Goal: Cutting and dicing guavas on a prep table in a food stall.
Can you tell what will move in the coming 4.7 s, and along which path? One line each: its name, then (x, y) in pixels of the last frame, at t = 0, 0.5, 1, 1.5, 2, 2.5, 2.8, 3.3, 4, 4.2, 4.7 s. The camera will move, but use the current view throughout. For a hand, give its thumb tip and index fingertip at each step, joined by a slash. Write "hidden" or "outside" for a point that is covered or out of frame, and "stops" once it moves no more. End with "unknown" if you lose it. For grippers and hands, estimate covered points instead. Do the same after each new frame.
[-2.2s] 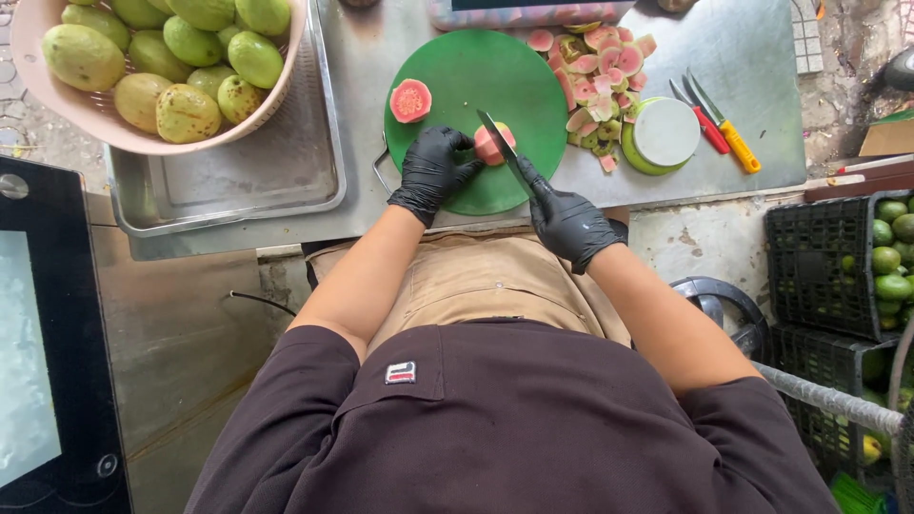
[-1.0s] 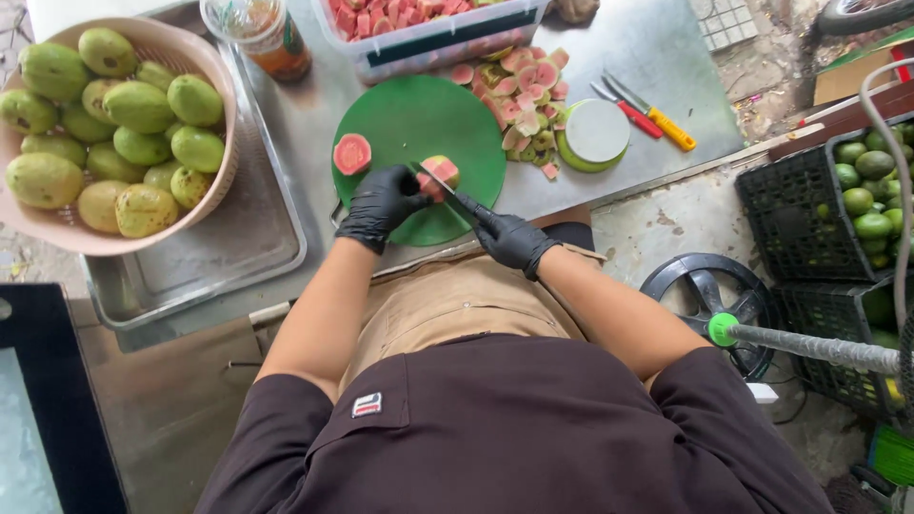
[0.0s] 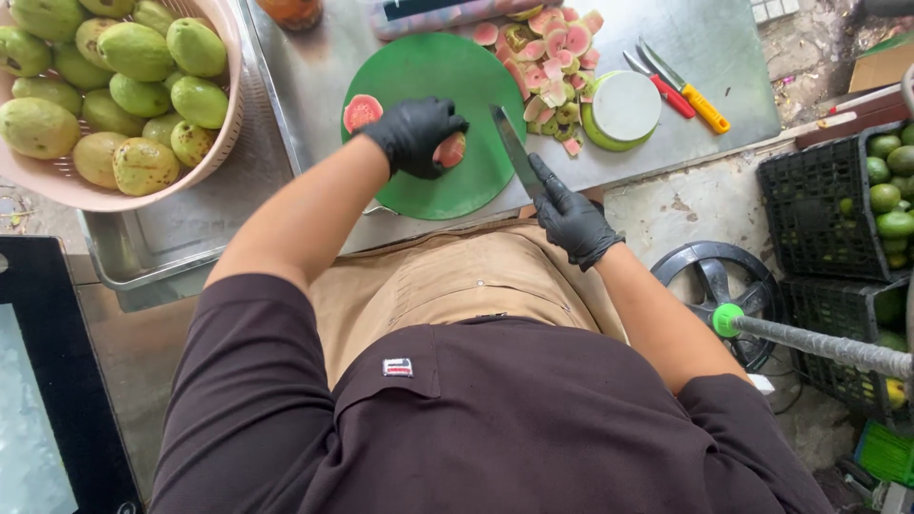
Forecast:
large kitchen knife: (520, 161) (473, 146) (462, 150) (456, 157) (445, 159) (499, 152) (472, 173) (501, 89) outside (524, 51) (484, 136)
peeled pink guava half: (448, 147) (443, 144) (442, 145) (441, 149) (437, 145) (443, 142) (446, 144) (480, 40) hidden hidden hidden
peeled pink guava half: (363, 113) (363, 113) (363, 113) (363, 113) (363, 113) (363, 113) (363, 113) (371, 116) (381, 120) (417, 132) (445, 166)
left hand: (437, 168)/(462, 132) (430, 168)/(422, 130) (432, 167)/(421, 147) (428, 171)/(417, 152) (430, 170)/(415, 163) (444, 174)/(419, 86) (439, 171)/(433, 112) (475, 62)/outside (389, 145)/(370, 99) (409, 147)/(398, 108) (445, 190)/(443, 157)
right hand: (538, 201)/(533, 155) (500, 197)/(486, 150) (494, 194)/(473, 152) (493, 200)/(469, 153) (481, 205)/(456, 162) (518, 182)/(513, 151) (495, 190)/(486, 159) (530, 96)/(518, 64) (591, 40)/outside (553, 113)/(546, 81) (523, 185)/(508, 140)

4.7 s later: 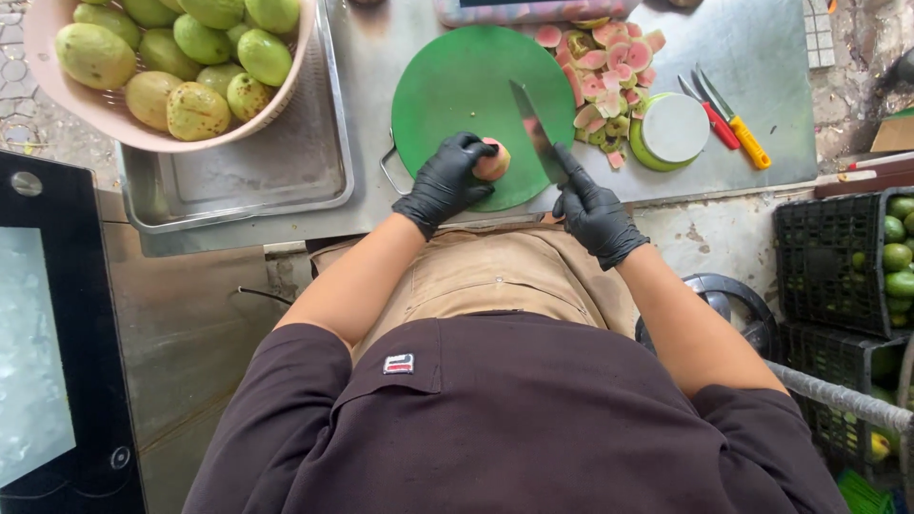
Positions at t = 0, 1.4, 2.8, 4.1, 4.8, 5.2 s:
large kitchen knife: (538, 137) (505, 164) (553, 138) (509, 141) (506, 142) (504, 147)
peeled pink guava half: (491, 160) (494, 162) (499, 152) (491, 131) stops
left hand: (487, 183)/(492, 150) (482, 183)/(467, 175) (487, 159)/(522, 138) (484, 152)/(475, 136) (481, 149)/(467, 138) (478, 150)/(466, 138)
right hand: (567, 191)/(561, 145) (546, 211)/(527, 168) (575, 196)/(573, 150) (537, 189)/(525, 142) (537, 183)/(521, 138) (530, 185)/(518, 140)

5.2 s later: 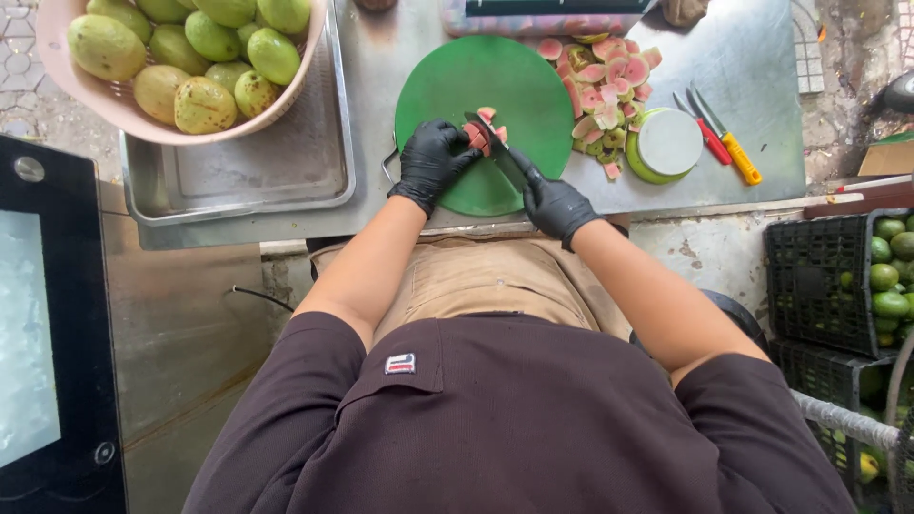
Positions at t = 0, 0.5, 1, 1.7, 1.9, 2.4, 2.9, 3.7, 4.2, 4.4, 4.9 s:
large kitchen knife: (501, 153) (525, 156) (554, 170) (508, 138) (541, 63) (571, 129) (508, 186) outside (584, 13) (604, 35) (549, 111)
peeled pink guava half: (484, 133) (486, 129) (483, 135) (488, 112) (520, 18) hidden hidden hidden hidden hidden hidden
yellow-green guava: (106, 47) (106, 47) (106, 47) (106, 47) (106, 47) (106, 47) (106, 47) (106, 47) (103, 32) (56, 14) (424, 119)
left hand: (475, 155)/(463, 143) (492, 171)/(494, 133) (490, 143)/(471, 95) (503, 106)/(503, 90) (543, 15)/outside (508, 45)/(504, 41) (469, 195)/(481, 154) (178, 37)/outside (152, 51)/(63, 11) outside (411, 127)/(436, 72)
right hand: (526, 191)/(514, 147) (553, 193)/(516, 166) (572, 203)/(571, 171) (520, 170)/(518, 137) (551, 99)/(551, 59) (599, 167)/(592, 136) (539, 216)/(529, 191) (606, 3)/outside (596, 104)/(595, 57) (599, 137)/(608, 91) (567, 194)/(562, 147)

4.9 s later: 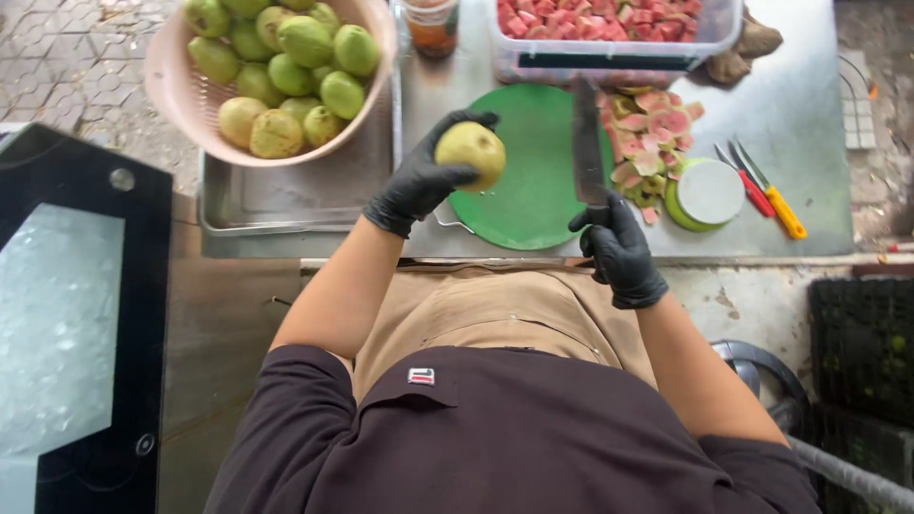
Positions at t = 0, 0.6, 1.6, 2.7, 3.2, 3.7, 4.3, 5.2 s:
large kitchen knife: (587, 150) (560, 193) (591, 169) (562, 174) (610, 189) (547, 184) (549, 178) (546, 177)
yellow-green guava: (470, 154) (513, 164) (527, 156) (495, 156) (522, 163) (518, 175) (519, 176) (511, 182)
pink guava slice: hidden hidden hidden hidden hidden hidden (549, 153) (569, 135)
round guava end piece: hidden hidden (587, 138) (600, 183) (632, 181) hidden hidden hidden
left hand: (458, 162)/(484, 112) (528, 198)/(502, 149) (532, 188)/(525, 133) (499, 177)/(498, 126) (530, 180)/(530, 134) (511, 177)/(502, 156) (497, 171)/(494, 154) (510, 189)/(506, 153)
right hand: (600, 230)/(597, 185) (579, 252)/(581, 202) (597, 221)/(605, 171) (580, 226)/(572, 181) (622, 232)/(619, 192) (575, 239)/(563, 192) (567, 223)/(561, 179) (562, 214)/(562, 180)

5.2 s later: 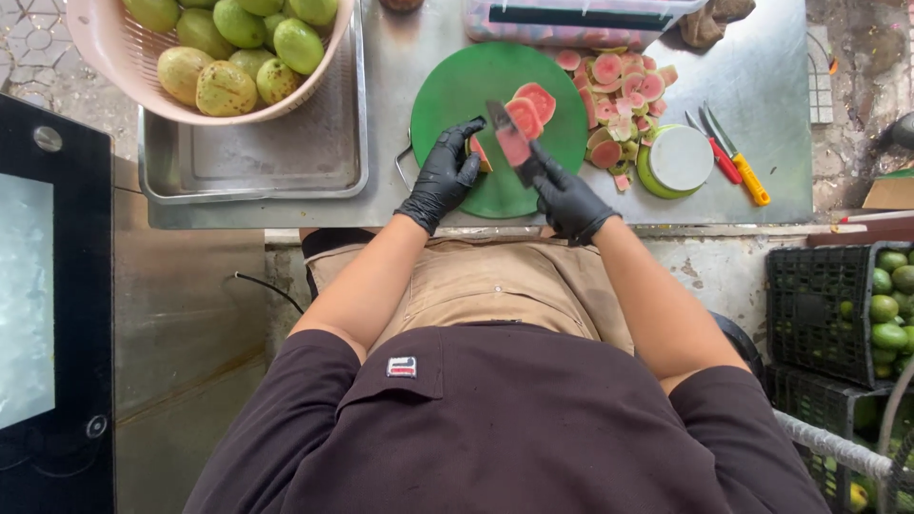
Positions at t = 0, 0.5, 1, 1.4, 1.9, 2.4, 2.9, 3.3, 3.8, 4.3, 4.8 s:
large kitchen knife: (516, 146) (520, 131) (507, 141) (498, 144) (495, 152) (534, 141) (519, 148) (503, 151) (500, 146) (495, 153) (488, 145)
left hand: (479, 159)/(474, 120) (481, 174)/(467, 106) (476, 166)/(465, 133) (476, 163)/(465, 135) (470, 165)/(451, 148) (476, 155)/(488, 107) (477, 130)/(455, 114) (481, 168)/(464, 136) (464, 148)/(454, 131) (474, 169)/(458, 148) (467, 166)/(453, 145)
right hand: (532, 185)/(531, 149) (540, 187)/(535, 139) (538, 193)/(519, 145) (531, 190)/(511, 148) (533, 198)/(512, 151) (556, 199)/(553, 149) (545, 204)/(540, 152) (536, 205)/(521, 155) (535, 196)/(520, 148) (528, 200)/(509, 153) (528, 195)/(507, 146)

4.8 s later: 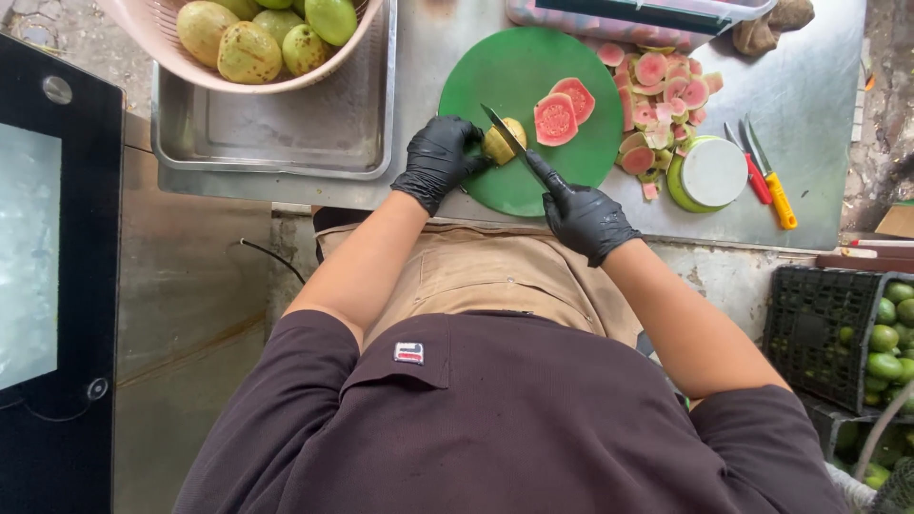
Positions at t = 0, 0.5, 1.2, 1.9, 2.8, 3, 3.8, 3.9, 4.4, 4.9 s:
large kitchen knife: (514, 143) (508, 162) (574, 159) (699, 184) (682, 203) (685, 203) (692, 214) (691, 210) (657, 189) (637, 181)
yellow-green guava: (503, 140) (502, 144) (507, 139) (587, 107) hidden hidden hidden hidden hidden hidden
thick pink guava slice: (554, 120) (554, 120) (554, 120) (554, 120) (554, 120) (554, 120) (554, 120) (554, 120) (557, 115) (540, 98)
left hand: (489, 161)/(477, 138) (490, 161)/(477, 144) (492, 156)/(496, 152) (619, 116)/(624, 90) outside (609, 14)/outside (485, 20)/(496, 15) outside (564, 153)/(558, 85) (553, 124)/(546, 80)
right hand: (549, 199)/(534, 147) (543, 207)/(523, 158) (603, 215)/(598, 170) (668, 245)/(716, 207) (655, 262)/(692, 226) (658, 264)/(696, 227) (669, 274)/(707, 236) (666, 270)/(705, 231) (639, 257)/(677, 213) (641, 244)/(638, 208)

